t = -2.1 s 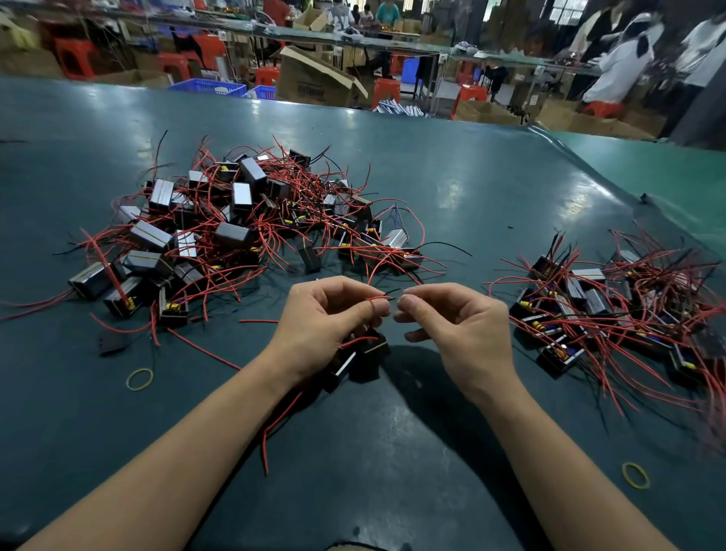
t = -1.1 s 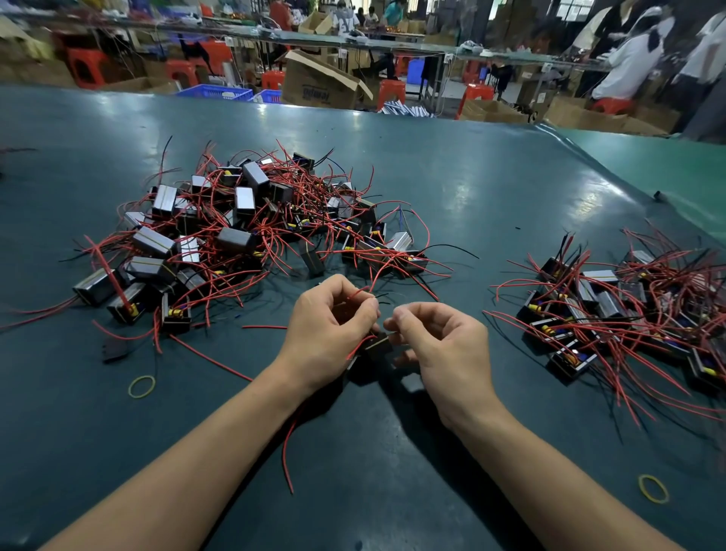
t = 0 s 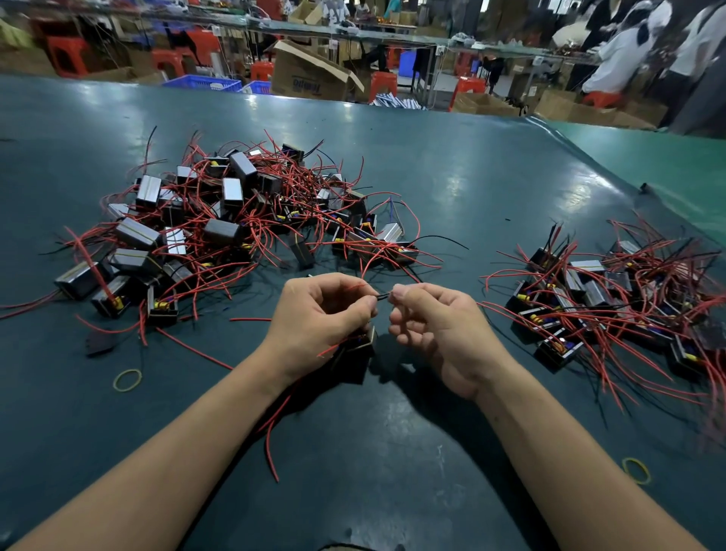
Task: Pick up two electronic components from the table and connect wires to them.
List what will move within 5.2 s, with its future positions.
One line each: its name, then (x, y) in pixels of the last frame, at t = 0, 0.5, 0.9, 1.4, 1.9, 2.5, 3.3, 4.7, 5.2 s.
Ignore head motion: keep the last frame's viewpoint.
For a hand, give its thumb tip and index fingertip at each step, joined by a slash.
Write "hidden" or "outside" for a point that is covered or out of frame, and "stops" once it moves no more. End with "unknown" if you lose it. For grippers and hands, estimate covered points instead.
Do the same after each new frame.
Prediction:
black box component with red and black wires: hidden hidden hidden (333, 358) (335, 356) (337, 357) (327, 365) (347, 380) (344, 378)
left hand: (371, 304)/(374, 302) (368, 300)/(370, 299) (372, 303)/(377, 301) (366, 293)/(368, 293) (370, 298)/(374, 297) (359, 287)/(373, 285) (348, 287)/(337, 293) (369, 304)/(381, 291) (374, 303)/(382, 282)
right hand: (390, 290)/(390, 300) (397, 315)/(397, 285) (391, 297)/(390, 316) (376, 299)/(390, 308) (393, 296)/(395, 289) (401, 278)/(401, 309) (391, 349)/(351, 340) (385, 301)/(386, 297) (398, 295)/(397, 302)

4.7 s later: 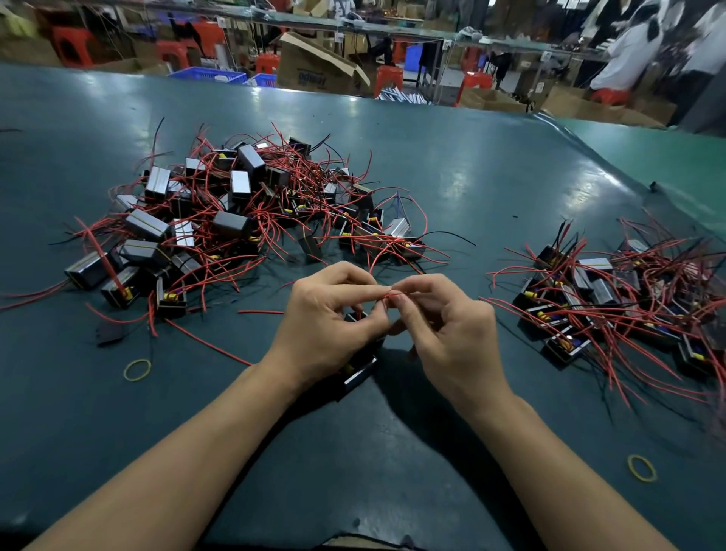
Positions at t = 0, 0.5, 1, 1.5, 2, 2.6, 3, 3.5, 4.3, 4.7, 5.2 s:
black box component with red and black wires: (355, 374) (353, 372) (349, 378) (358, 369) (354, 365) (358, 364) (357, 360) (355, 355) (356, 359) (357, 361) (417, 339)
black box component with red and black wires: (372, 342) (376, 337) (376, 341) (380, 330) (373, 329) (382, 341) (372, 332) (371, 328) (372, 328) (372, 329) (370, 320)
left hand: (378, 298)/(390, 285) (382, 297)/(391, 277) (372, 293)/(379, 283) (389, 295)/(390, 276) (386, 287)/(392, 285) (385, 296)/(388, 299) (383, 293)/(383, 290) (376, 287)/(378, 286) (376, 290)/(380, 289) (383, 295)/(382, 293) (399, 292)/(404, 279)
right hand: (394, 296)/(395, 292) (407, 290)/(406, 297) (410, 291)/(411, 301) (409, 287)/(406, 288) (406, 289)/(402, 290) (404, 284)/(410, 296) (399, 282)/(395, 293) (408, 299)/(407, 275) (381, 295)/(390, 306) (399, 287)/(407, 295) (422, 283)/(421, 314)

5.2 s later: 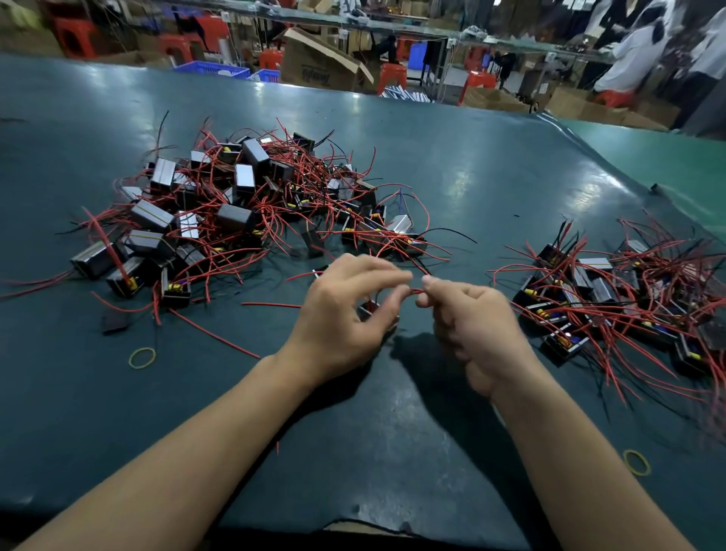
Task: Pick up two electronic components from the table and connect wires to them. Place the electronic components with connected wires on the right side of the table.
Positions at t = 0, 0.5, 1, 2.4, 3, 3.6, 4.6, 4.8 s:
black box component with red and black wires: (418, 331) (470, 314) (516, 299) hidden hidden (519, 329) stops
black box component with red and black wires: (372, 311) (438, 297) (490, 286) hidden hidden (520, 287) stops
black box component with red and black wires: hidden hidden hidden (365, 154) (325, 215) (391, 295) (391, 323) (395, 327)
black box component with red and black wires: hidden (322, 277) (319, 282) hidden hidden (278, 268) (264, 251) (258, 262)
left hand: (401, 285)/(406, 273) (261, 204)/(291, 226) (332, 262)/(335, 264) (311, 246)/(300, 201) (318, 230)/(321, 192) (287, 274)/(282, 255) (265, 267)/(259, 251) (282, 264)/(230, 246)
right hand: (423, 278)/(422, 307) (296, 328)/(303, 335) (422, 299)/(442, 291) (349, 126)/(365, 142) (324, 179)/(323, 208) (387, 287)/(405, 298) (403, 318)/(392, 310) (410, 324)/(387, 296)

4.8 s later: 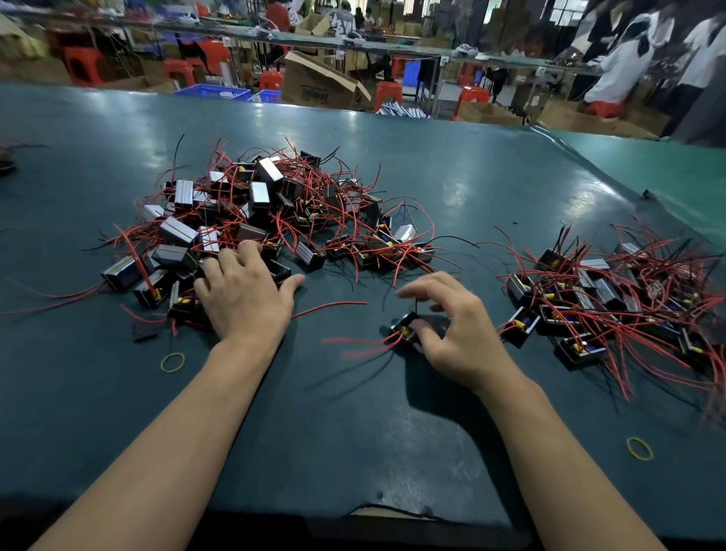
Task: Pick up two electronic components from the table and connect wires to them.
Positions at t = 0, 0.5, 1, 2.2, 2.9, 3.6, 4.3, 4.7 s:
black box component with red and black wires: (406, 329) (406, 330) (410, 329) (399, 326) (392, 339) (357, 350) (357, 352) (352, 356)
black box component with red and black wires: (307, 256) (323, 250) (342, 324) (369, 318) (373, 328) (373, 312) (371, 312) (367, 327)
left hand: (297, 274)/(249, 258) (334, 246)/(312, 209) (371, 334)/(362, 318) (388, 278)/(391, 275) (394, 284)/(394, 280) (392, 286)/(397, 282) (392, 282)/(400, 282) (392, 285)/(396, 291)
right hand: (420, 326)/(398, 300) (452, 276)/(451, 293) (412, 309)/(409, 307) (414, 280)/(412, 277) (409, 283)/(412, 284) (386, 299)/(410, 265) (407, 280)/(402, 274) (414, 277)/(413, 284)

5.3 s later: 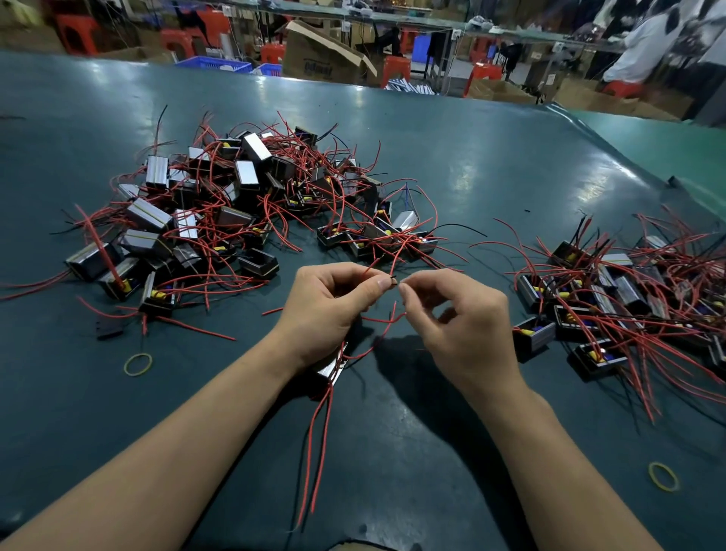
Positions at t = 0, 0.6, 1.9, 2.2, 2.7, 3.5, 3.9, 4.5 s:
left hand: (386, 280)/(390, 282) (393, 296)/(397, 295) (382, 278)/(386, 284) (391, 292)/(394, 297) (395, 295)/(396, 301) (388, 289)/(390, 298) (382, 279)/(387, 286) (382, 275)/(390, 278)
right hand: (405, 285)/(404, 288) (405, 284)/(413, 305) (398, 281)/(399, 283) (401, 280)/(401, 278) (403, 282)/(416, 306) (403, 294)/(398, 296) (399, 278)/(399, 289) (399, 277)/(398, 276)

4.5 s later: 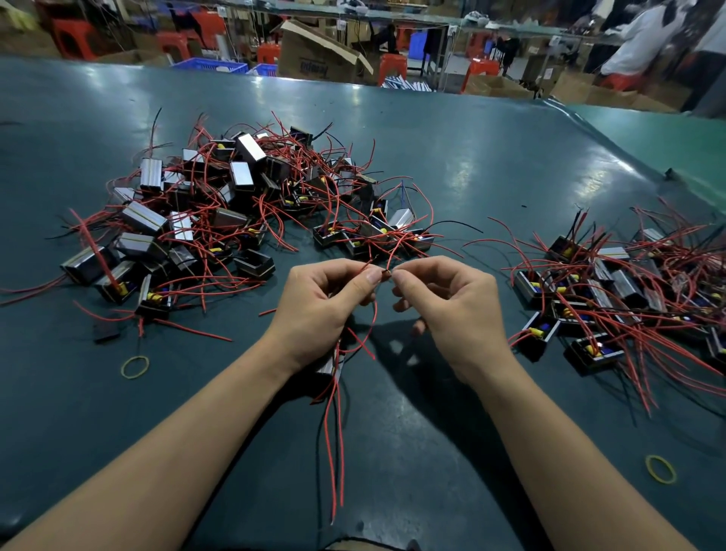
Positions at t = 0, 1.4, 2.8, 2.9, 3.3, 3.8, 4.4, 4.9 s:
left hand: (378, 273)/(386, 276) (372, 273)/(380, 282) (388, 291)/(394, 288) (385, 289)/(391, 288) (376, 281)/(380, 283) (383, 288)/(387, 288) (381, 287)/(382, 288) (376, 287)/(380, 289)
right hand: (394, 274)/(393, 274) (390, 294)/(387, 290) (397, 286)/(404, 293) (393, 282)/(401, 289) (388, 278)/(389, 284) (389, 277)/(393, 296) (390, 271)/(395, 299) (391, 286)/(391, 281)

